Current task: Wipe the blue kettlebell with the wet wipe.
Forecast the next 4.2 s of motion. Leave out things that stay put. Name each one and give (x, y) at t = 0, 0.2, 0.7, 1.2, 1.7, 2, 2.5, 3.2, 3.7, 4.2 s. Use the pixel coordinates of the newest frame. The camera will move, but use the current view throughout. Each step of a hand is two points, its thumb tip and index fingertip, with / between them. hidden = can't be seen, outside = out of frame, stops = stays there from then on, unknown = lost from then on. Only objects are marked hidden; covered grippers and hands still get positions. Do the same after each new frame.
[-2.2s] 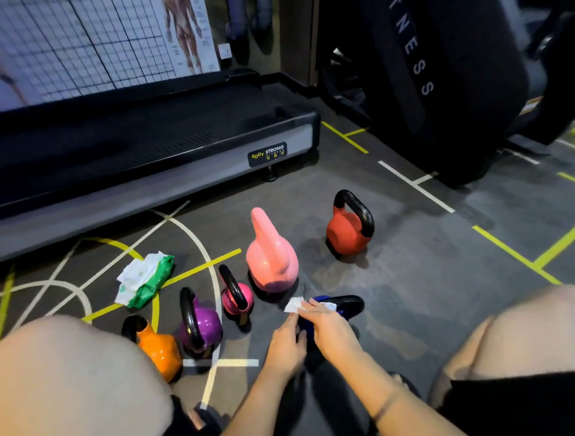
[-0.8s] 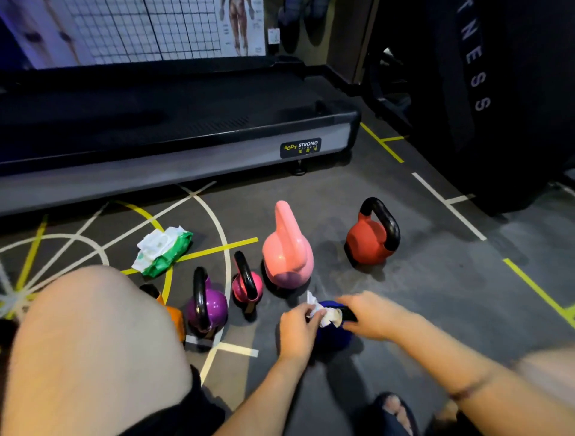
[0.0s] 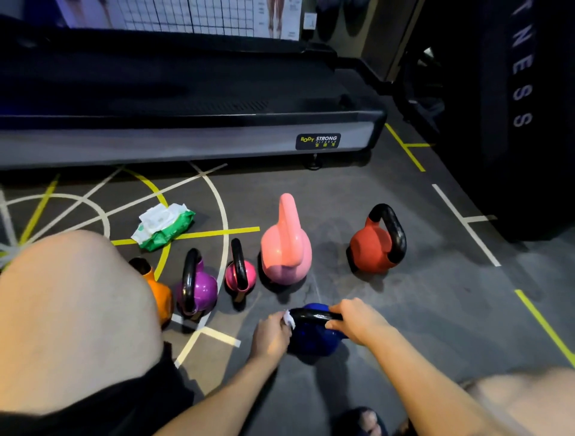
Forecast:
white wet wipe: (288, 319) (294, 314) (290, 313) (287, 318) (289, 323) (293, 334) (300, 327) (321, 308) (335, 308) (352, 339)
left hand: (284, 318)/(290, 321) (289, 321)/(291, 309) (289, 319)/(293, 311) (289, 321)/(292, 316) (290, 336)/(297, 313) (293, 340)/(298, 340) (296, 330)/(303, 331) (321, 332)/(323, 332) (333, 327)/(333, 321) (328, 354)/(332, 357)
right hand: (327, 325)/(330, 318) (327, 324)/(330, 317) (328, 323)/(330, 316) (328, 322)/(330, 316) (337, 318)/(335, 311) (404, 345)/(384, 323) (394, 377)/(388, 349) (364, 336)/(359, 321) (361, 338)/(356, 314) (337, 351)/(347, 351)

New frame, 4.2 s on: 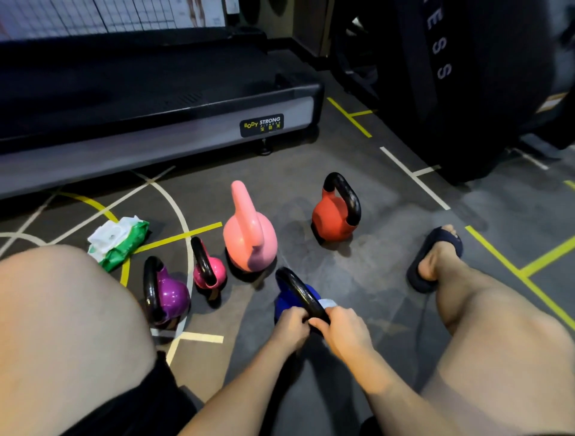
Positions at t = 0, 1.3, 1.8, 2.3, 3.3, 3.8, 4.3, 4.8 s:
white wet wipe: (326, 304) hidden (310, 294) (303, 311) (277, 297) (277, 306) (274, 308) (281, 308)
left hand: (306, 323)/(311, 326) (311, 328)/(321, 319) (305, 311)/(313, 305) (299, 305)/(304, 300) (283, 301)/(279, 294) (282, 309)/(280, 299) (282, 313)/(280, 306) (279, 308)/(278, 302)
right hand: (312, 318)/(323, 316) (314, 321)/(321, 324) (311, 320)/(324, 320) (313, 319)/(324, 317) (324, 307)/(314, 290) (324, 308)/(315, 291) (326, 309)/(316, 289) (314, 307)/(319, 295)

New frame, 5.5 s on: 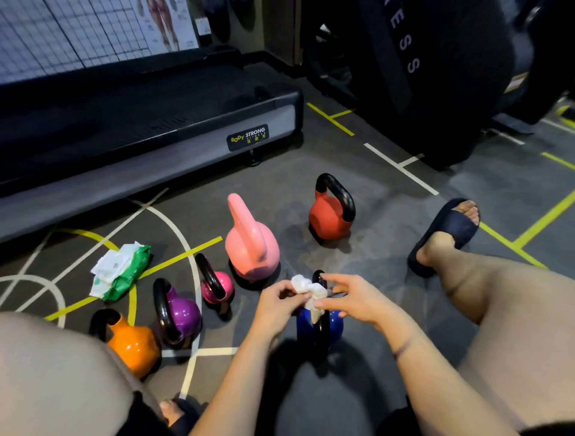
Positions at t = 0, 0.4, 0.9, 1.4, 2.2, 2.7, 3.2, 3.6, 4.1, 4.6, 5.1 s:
blue kettlebell: (320, 325) (320, 325) (327, 310) (324, 309) (323, 311) stops
white wet wipe: (310, 293) (357, 288) (339, 290) (328, 274) (326, 270) (326, 274) (329, 287) (329, 313) (332, 355) (332, 351) (334, 342)
left hand: (308, 298)/(306, 295) (306, 295)/(304, 285) (327, 313)/(318, 286) (321, 313)/(315, 284) (320, 320)/(315, 291) (324, 333)/(315, 299) (323, 334)/(316, 302) (322, 331)/(315, 305) stops
right hand: (313, 304)/(317, 278) (357, 288)/(355, 284) (346, 297)/(336, 293) (331, 275)/(324, 267) (324, 269)/(324, 265) (325, 274)/(320, 269) (331, 291)/(330, 277) (332, 316)/(329, 320) (330, 341)/(328, 347) (330, 337)/(321, 335) (331, 328)/(329, 334)

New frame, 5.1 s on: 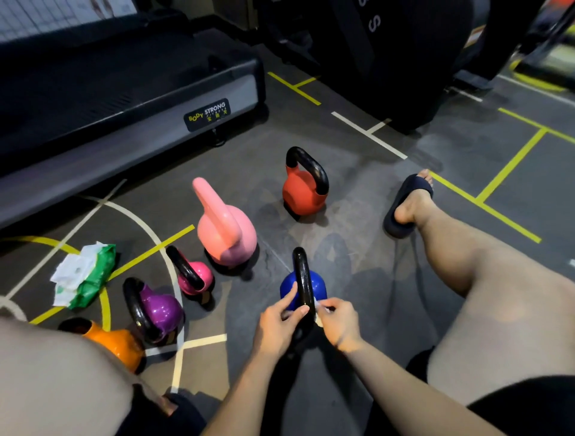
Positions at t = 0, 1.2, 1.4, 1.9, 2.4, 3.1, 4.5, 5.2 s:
blue kettlebell: (303, 289) (313, 295) (315, 289) (293, 284) (288, 286) (295, 284) (286, 283) (284, 286)
white wet wipe: (320, 316) (339, 272) (347, 264) (332, 284) (307, 304) (320, 270) (285, 247) (289, 251)
left hand: (305, 308)/(296, 285) (300, 313)/(303, 285) (322, 314)/(299, 282) (280, 278)/(280, 291) (293, 276)/(288, 281) (305, 277)/(287, 259) (293, 283)/(281, 260) (291, 287)/(279, 264)
right hand: (315, 303)/(314, 308) (349, 273)/(348, 270) (353, 262)/(354, 263) (341, 281)/(339, 279) (309, 303)/(305, 302) (328, 273)/(322, 267) (281, 249)/(282, 247) (293, 257)/(285, 249)

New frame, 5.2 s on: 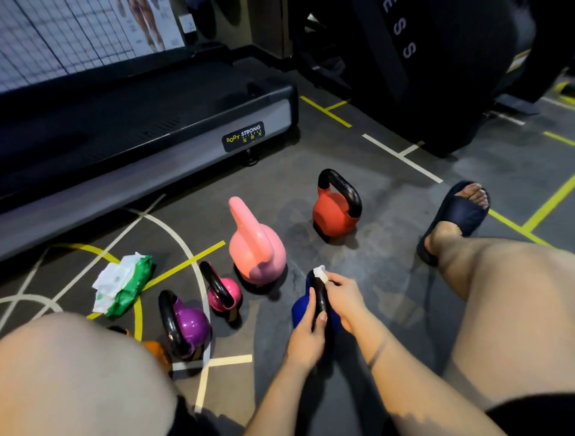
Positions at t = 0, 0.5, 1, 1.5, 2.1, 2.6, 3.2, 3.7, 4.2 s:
blue kettlebell: (315, 311) (313, 310) (314, 310) (315, 313) (318, 311) (319, 312) (317, 315) (312, 334) (312, 310)
white wet wipe: (321, 274) (329, 297) (331, 311) (336, 331) (338, 332) (339, 355) (339, 308) (277, 289) (272, 301)
left hand: (323, 313)/(310, 287) (323, 317)/(312, 291) (323, 323)/(314, 298) (327, 325)/(316, 299) (325, 323)/(316, 296) (325, 323)/(317, 297) (316, 311)/(312, 295) (266, 277)/(273, 280) (261, 294)/(260, 289)
right hand: (325, 281)/(317, 272) (332, 312)/(318, 311) (334, 316)/(324, 322) (345, 336)/(341, 348) (346, 338)/(338, 346) (348, 348)/(325, 352) (349, 315)/(340, 311) (322, 262)/(316, 265) (306, 300)/(313, 309)

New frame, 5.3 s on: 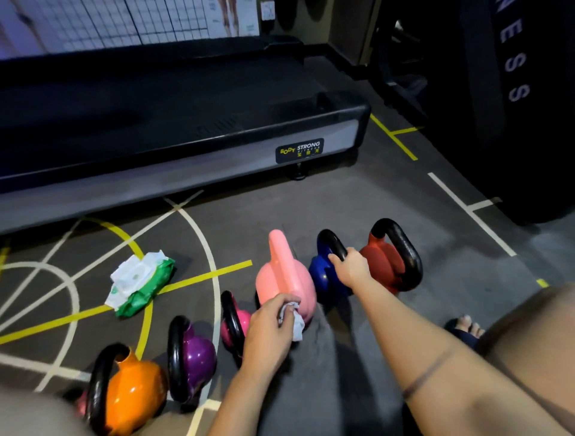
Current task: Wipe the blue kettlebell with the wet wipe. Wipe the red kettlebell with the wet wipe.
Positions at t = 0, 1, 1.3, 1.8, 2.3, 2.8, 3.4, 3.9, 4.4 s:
white wet wipe: (293, 320) (310, 336) (312, 375) (311, 428) outside (313, 376) (313, 377) (297, 410) (313, 386)
red kettlebell: (388, 260) (383, 271) (380, 298) (380, 336) (358, 433) (366, 401) (355, 390) (355, 398) (363, 408)
left hand: (291, 310)/(302, 303) (306, 328)/(321, 325) (310, 361)/(323, 361) (308, 412)/(318, 407) (295, 429)/(303, 423) (311, 361)/(313, 352) (307, 365)/(310, 357) (282, 405)/(276, 393) (311, 394)/(304, 373)
right hand: (332, 256)/(342, 261) (389, 276)/(400, 278) (358, 332)/(366, 327) (375, 388)/(381, 374) outside (354, 403)/(370, 388) (357, 402)/(372, 388) (367, 423)/(373, 367) (400, 425)/(396, 404)

